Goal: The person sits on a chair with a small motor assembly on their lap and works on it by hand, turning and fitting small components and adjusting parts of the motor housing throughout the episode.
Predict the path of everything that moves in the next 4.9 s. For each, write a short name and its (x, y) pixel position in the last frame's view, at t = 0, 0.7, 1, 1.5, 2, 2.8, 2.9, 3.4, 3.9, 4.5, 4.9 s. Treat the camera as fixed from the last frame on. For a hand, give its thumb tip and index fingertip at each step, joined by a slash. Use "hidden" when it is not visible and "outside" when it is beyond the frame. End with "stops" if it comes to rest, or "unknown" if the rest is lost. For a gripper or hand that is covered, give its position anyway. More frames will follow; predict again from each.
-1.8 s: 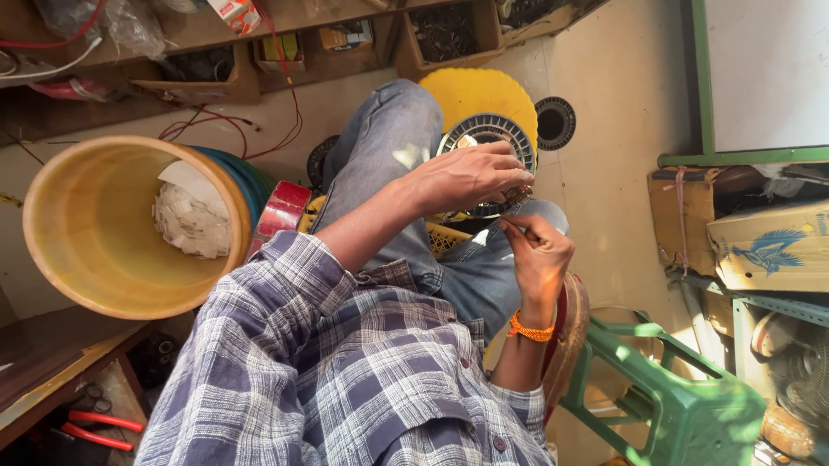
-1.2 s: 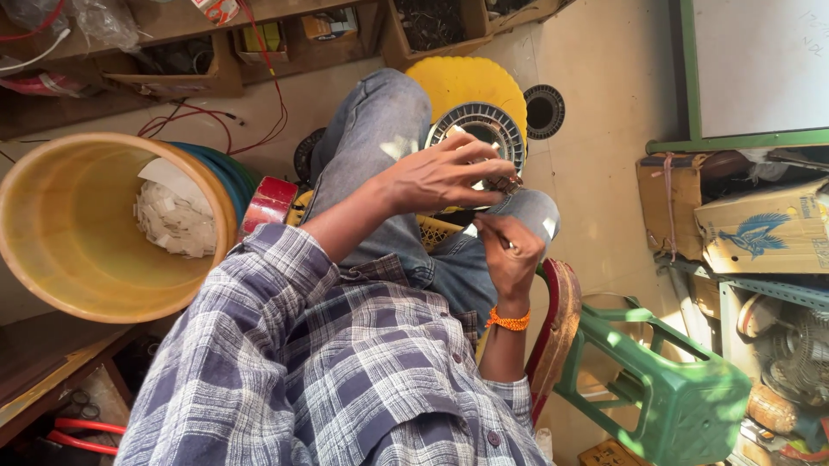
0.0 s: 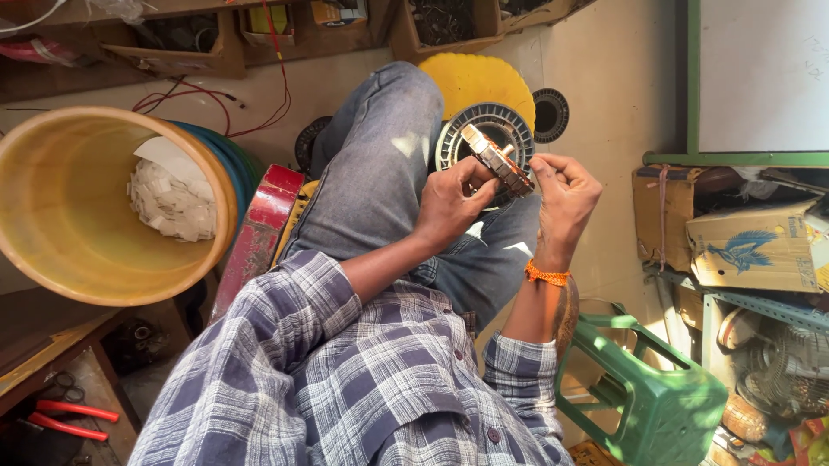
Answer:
left hand: (495, 183)/(486, 182) (504, 187)/(559, 159) (505, 190)/(543, 160) (486, 198)/(512, 196) (492, 197)/(484, 193) (492, 191)/(486, 193) (493, 191)/(487, 193) (498, 186)/(492, 188) (497, 192)/(493, 187) (493, 205)/(485, 199) (497, 189)/(492, 193)
right hand: (535, 162)/(540, 159) (547, 219)/(550, 217) (518, 227)/(521, 220) (480, 208)/(485, 204) (527, 196)/(534, 193) (528, 154)/(530, 152) (528, 150)/(532, 148) (534, 201)/(540, 197) (499, 209)/(501, 205) (526, 218)/(532, 215) (527, 160)/(530, 159)

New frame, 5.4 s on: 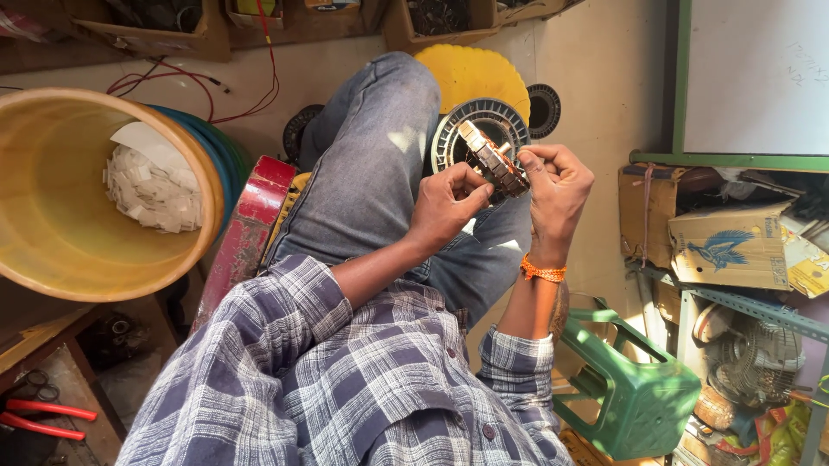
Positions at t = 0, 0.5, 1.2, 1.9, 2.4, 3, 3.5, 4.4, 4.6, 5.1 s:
left hand: (489, 187)/(484, 191) (494, 185)/(487, 187) (492, 188)/(485, 186) (474, 195)/(486, 191) (474, 185)/(478, 181) (462, 195)/(473, 194) (461, 196)/(474, 187) (447, 200)/(469, 198) (448, 202)/(468, 200) (452, 206)/(468, 194)
right hand: (523, 153)/(526, 151) (533, 196)/(540, 195) (491, 206)/(492, 206) (493, 226)/(495, 222) (466, 218)/(463, 217) (497, 208)/(488, 206) (501, 192)/(504, 179) (492, 188)/(498, 179) (488, 189)/(496, 177) (503, 201)/(507, 185)

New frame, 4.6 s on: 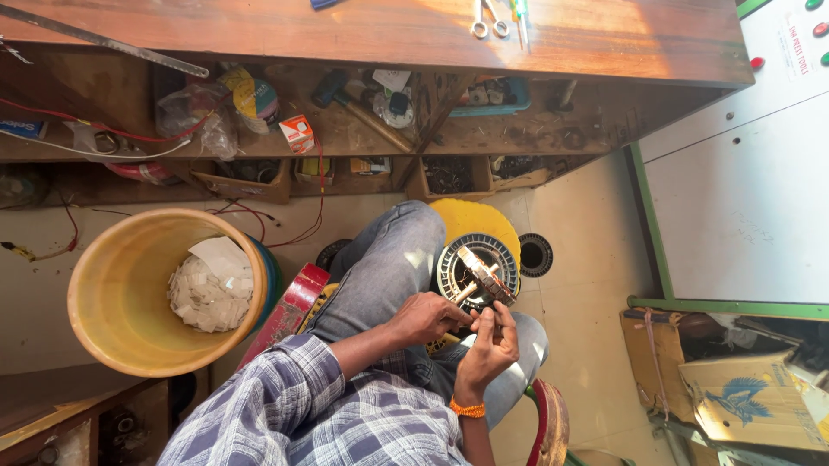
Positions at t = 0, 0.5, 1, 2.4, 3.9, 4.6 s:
motor stator with copper windings: (486, 277) (486, 277) (489, 281) (476, 290) stops
left hand: (452, 322)/(470, 321) (454, 322)/(468, 311) (467, 277)/(471, 268) (491, 290)/(489, 289) stops
right hand: (488, 311)/(495, 301) (500, 321)/(502, 306) (497, 326)/(499, 310) (477, 329)/(480, 313) (474, 329)/(477, 310) (470, 327)/(474, 310)

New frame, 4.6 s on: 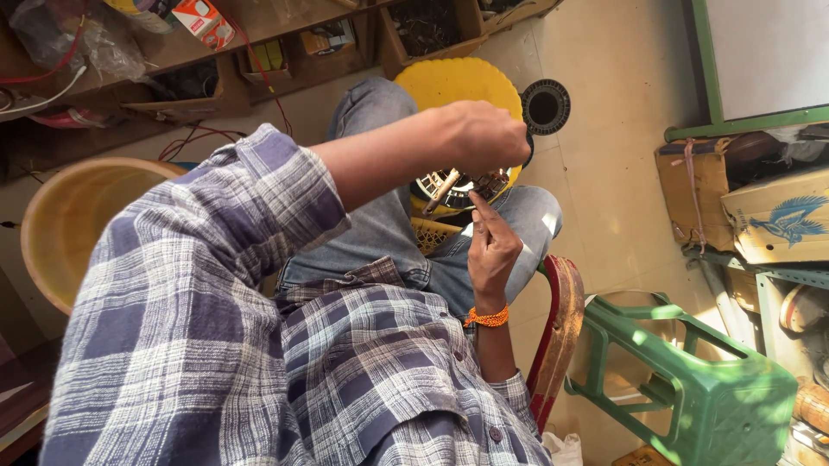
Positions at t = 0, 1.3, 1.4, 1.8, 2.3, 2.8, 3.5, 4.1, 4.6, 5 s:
motor stator with copper windings: (475, 172) (477, 170) (476, 172) (480, 177) (481, 170) stops
left hand: (491, 166)/(491, 158) (469, 195)/(500, 175) (477, 195)/(504, 175) (479, 203)/(503, 175) (482, 185)/(506, 170) (484, 183)/(507, 163) (484, 181)/(507, 165) (487, 186)/(512, 171) (481, 193)/(511, 173) (483, 196)/(511, 173)
right hand: (476, 212)/(477, 192) (466, 217)/(468, 200) (468, 217)/(469, 201) (468, 220)/(468, 205) (480, 227)/(493, 204) (479, 201)/(499, 179) (478, 215)/(495, 186) (498, 223)/(499, 189) (505, 233)/(515, 202) (504, 224)/(508, 201)

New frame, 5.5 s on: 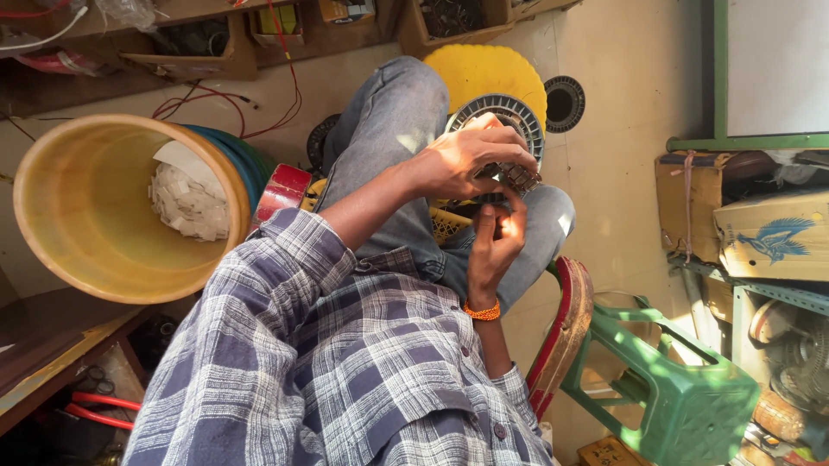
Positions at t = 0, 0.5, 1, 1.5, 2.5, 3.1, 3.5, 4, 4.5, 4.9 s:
left hand: (500, 192)/(533, 171) (503, 188)/(533, 176) (488, 173)/(539, 157) (479, 208)/(500, 204) (499, 193)/(495, 183) (507, 180)/(499, 180) stops
right hand: (490, 206)/(503, 187) (506, 214)/(514, 192) (491, 214)/(493, 193) (495, 243)/(496, 227) (574, 182)/(583, 184) (558, 139)/(562, 137) (576, 196)/(578, 196) (516, 220)/(520, 213) (528, 222)/(531, 219) (520, 220)/(525, 216)

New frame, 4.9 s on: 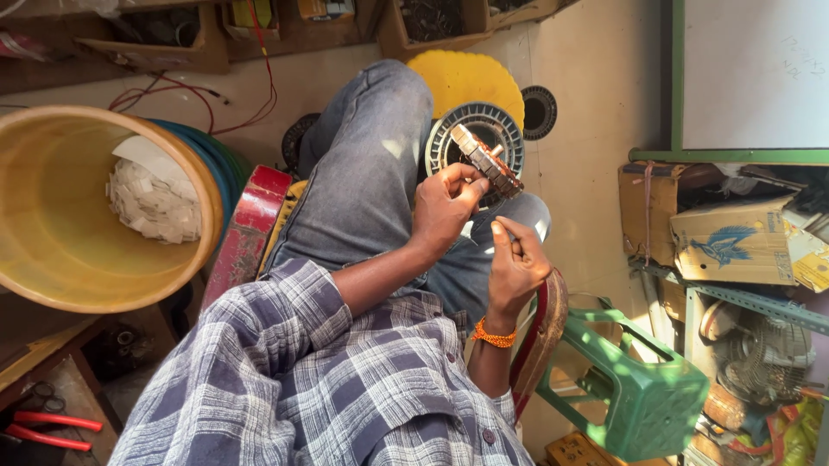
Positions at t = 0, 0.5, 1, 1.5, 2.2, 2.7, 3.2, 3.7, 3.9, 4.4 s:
left hand: (484, 183)/(483, 184) (480, 184)/(480, 184) (477, 184)/(477, 185) (500, 193)/(562, 160) (482, 199)/(540, 159) (486, 195)/(526, 173) (470, 188)/(514, 182) (452, 212)/(467, 210) (465, 209)/(461, 201) (483, 193)/(474, 188)
right hand: (498, 225)/(503, 221) (517, 206)/(519, 204) (545, 177)/(545, 178) (541, 182)/(542, 187) (484, 227)/(488, 221) (463, 217)/(465, 212) (465, 218)/(469, 214) (476, 235)/(481, 229) (503, 220)/(509, 216) (517, 160)/(520, 158)

